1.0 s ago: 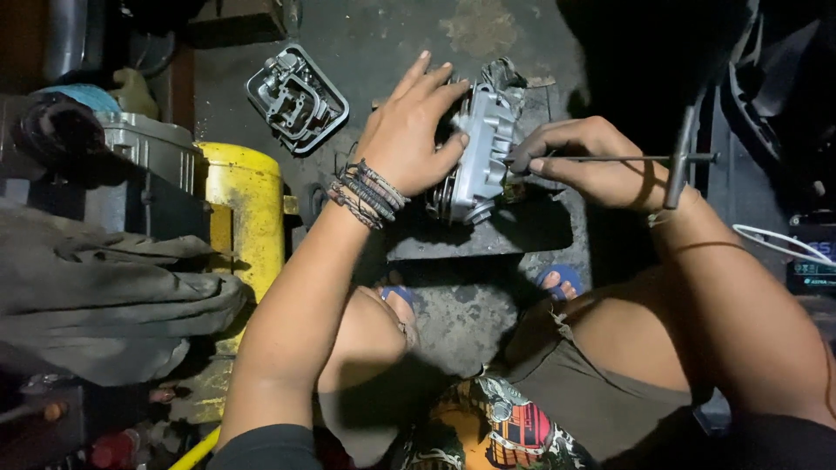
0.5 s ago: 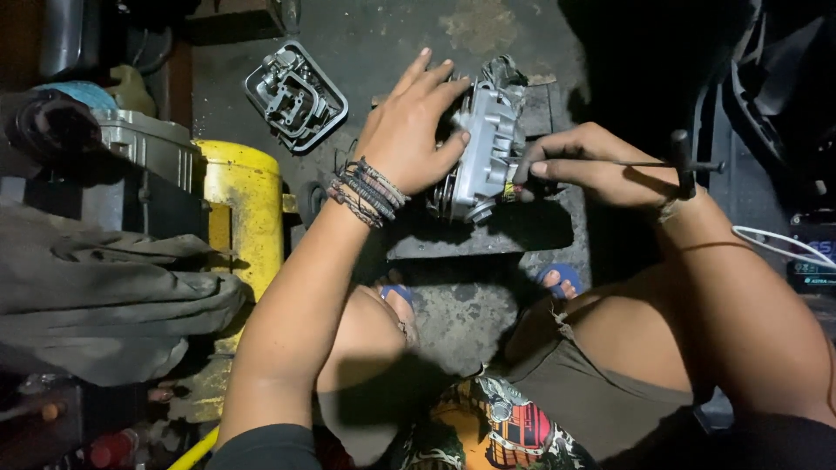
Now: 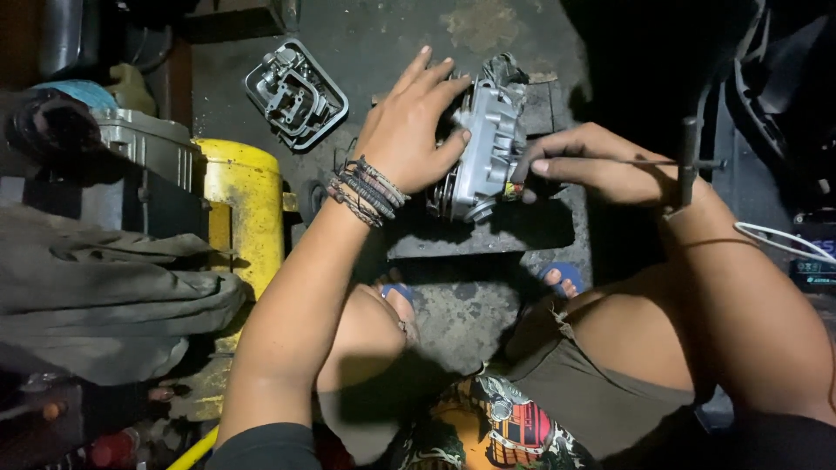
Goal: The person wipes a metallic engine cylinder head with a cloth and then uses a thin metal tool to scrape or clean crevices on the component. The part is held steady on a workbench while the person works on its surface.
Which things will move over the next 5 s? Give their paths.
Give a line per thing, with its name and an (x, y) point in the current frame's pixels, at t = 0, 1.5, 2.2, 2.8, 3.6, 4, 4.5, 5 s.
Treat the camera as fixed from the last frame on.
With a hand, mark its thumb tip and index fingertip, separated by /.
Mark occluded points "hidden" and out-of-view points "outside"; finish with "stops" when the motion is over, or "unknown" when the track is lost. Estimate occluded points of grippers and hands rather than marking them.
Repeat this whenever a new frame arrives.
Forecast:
right hand: (531, 168)/(514, 187) (543, 163)/(522, 177) (540, 166)/(527, 188) (539, 165)/(531, 188) (542, 162)/(535, 184) (539, 169)/(534, 199) (537, 165)/(529, 192) (532, 161)/(528, 186)

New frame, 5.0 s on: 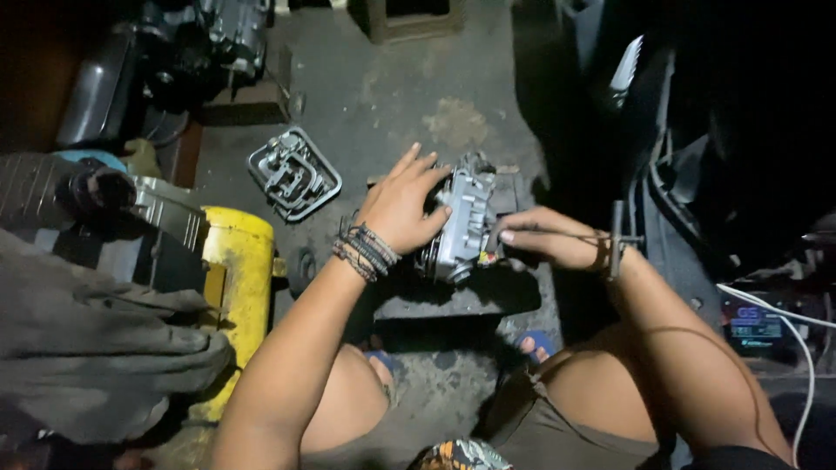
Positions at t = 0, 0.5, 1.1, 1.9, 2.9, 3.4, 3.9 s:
metal T-handle wrench: (584, 236) (582, 230) (583, 233) (581, 238) (575, 234) (568, 233) (577, 217)
right hand: (500, 234)/(498, 254) (500, 222)/(501, 247) (498, 226)/(491, 249) (497, 227)/(501, 258) (499, 224)/(493, 240) (492, 226)/(491, 249) (493, 212)/(492, 230)

